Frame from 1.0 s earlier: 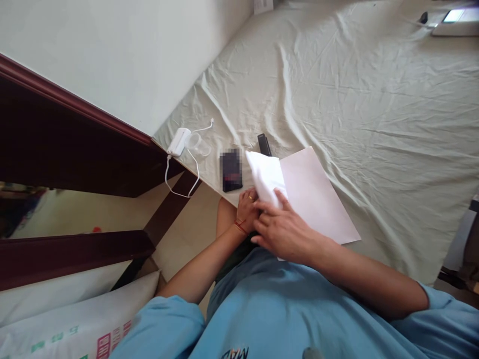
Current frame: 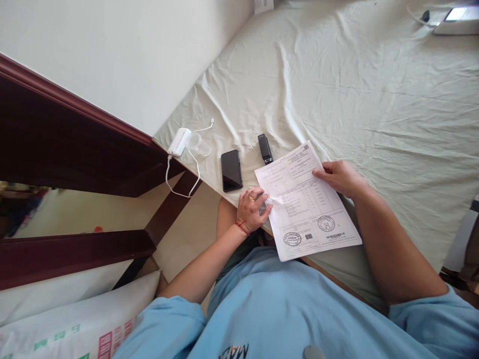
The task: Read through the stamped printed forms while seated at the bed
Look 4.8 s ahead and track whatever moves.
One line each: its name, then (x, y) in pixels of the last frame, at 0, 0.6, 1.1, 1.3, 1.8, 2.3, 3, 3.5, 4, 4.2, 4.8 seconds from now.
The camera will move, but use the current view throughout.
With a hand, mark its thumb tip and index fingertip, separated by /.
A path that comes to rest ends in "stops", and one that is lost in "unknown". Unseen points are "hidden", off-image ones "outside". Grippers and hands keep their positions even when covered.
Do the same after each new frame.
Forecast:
stack of stamped printed forms: (306, 199) (300, 198) (292, 192) (295, 188) (293, 188) (296, 188) (300, 169) (289, 154) (290, 179) (295, 200) (299, 212)
left hand: (270, 205)/(269, 198) (256, 186)/(267, 183) (243, 171)/(263, 165) (248, 173)/(267, 173) (246, 177)/(264, 177) (245, 176)/(270, 177) (259, 177)/(273, 179) (265, 177)/(266, 163) (271, 198)/(280, 191) (252, 196)/(268, 193) (264, 190)/(270, 198)
right hand: (312, 173)/(317, 181) (311, 172)/(310, 173) (305, 166)/(302, 176) (311, 160)/(307, 172) (308, 166)/(303, 170) (310, 167)/(307, 167) (319, 162)/(314, 157) (312, 153)/(304, 146) (306, 163)/(304, 171) (304, 183)/(304, 189) (310, 180)/(308, 185)

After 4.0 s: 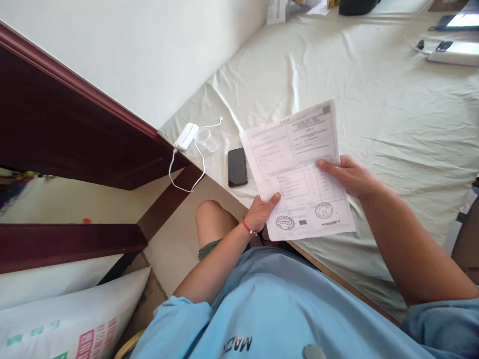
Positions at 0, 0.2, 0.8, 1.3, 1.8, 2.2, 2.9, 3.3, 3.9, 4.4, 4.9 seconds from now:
stack of stamped printed forms: (298, 177) (300, 197) (303, 209) (306, 204) (309, 197) (306, 200) (305, 203) (293, 220) (289, 209) (288, 211) (286, 211)
left hand: (280, 192)/(285, 188) (261, 190)/(274, 190) (270, 186)/(275, 195) (272, 183)/(275, 192) (273, 181)/(274, 190) (273, 182)/(277, 189) (273, 183)/(276, 192) (260, 197)/(269, 204) (256, 194)/(261, 205) (258, 194)/(255, 208) (259, 194)/(256, 207)
right hand: (315, 162)/(311, 170) (310, 181)/(309, 188) (315, 179)/(312, 184) (314, 174)/(313, 177) (317, 166)/(316, 170) (292, 161)/(273, 151) (290, 157)/(280, 144) (330, 177)/(330, 173) (314, 183)/(313, 190) (313, 185)/(313, 190) (311, 186)/(313, 191)

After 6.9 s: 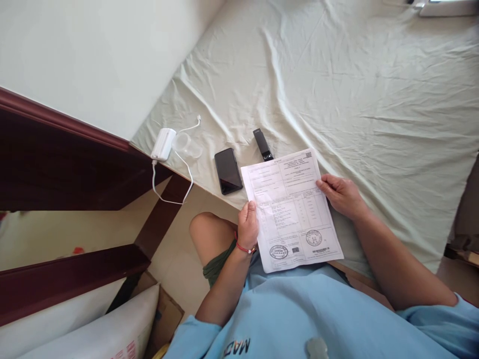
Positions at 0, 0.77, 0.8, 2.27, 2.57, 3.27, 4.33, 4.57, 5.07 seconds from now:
stack of stamped printed forms: (290, 210) (291, 210) (291, 210) (303, 204) (303, 205) (306, 210) (313, 202) (312, 203) (312, 199)
right hand: (316, 182)/(321, 193) (316, 182)/(319, 192) (316, 182)/(319, 192) (323, 177)/(330, 188) (324, 178)/(330, 188) (324, 178)/(329, 187) (327, 169)/(322, 168) (326, 168)/(321, 169) (329, 166)/(327, 169)

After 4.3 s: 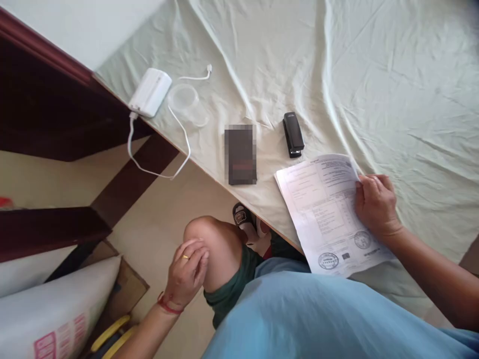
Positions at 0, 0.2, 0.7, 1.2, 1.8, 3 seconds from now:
stack of stamped printed forms: (331, 214) (328, 214) (330, 210) (330, 202) (334, 204) (333, 204)
left hand: (205, 252)/(210, 251) (236, 261)/(243, 255) (282, 204)/(280, 202) unknown
right hand: (359, 184)/(352, 181) (357, 182)/(348, 181) (362, 182)/(357, 184) (360, 174)/(362, 180) (355, 171)/(350, 173) (356, 174)/(356, 177)

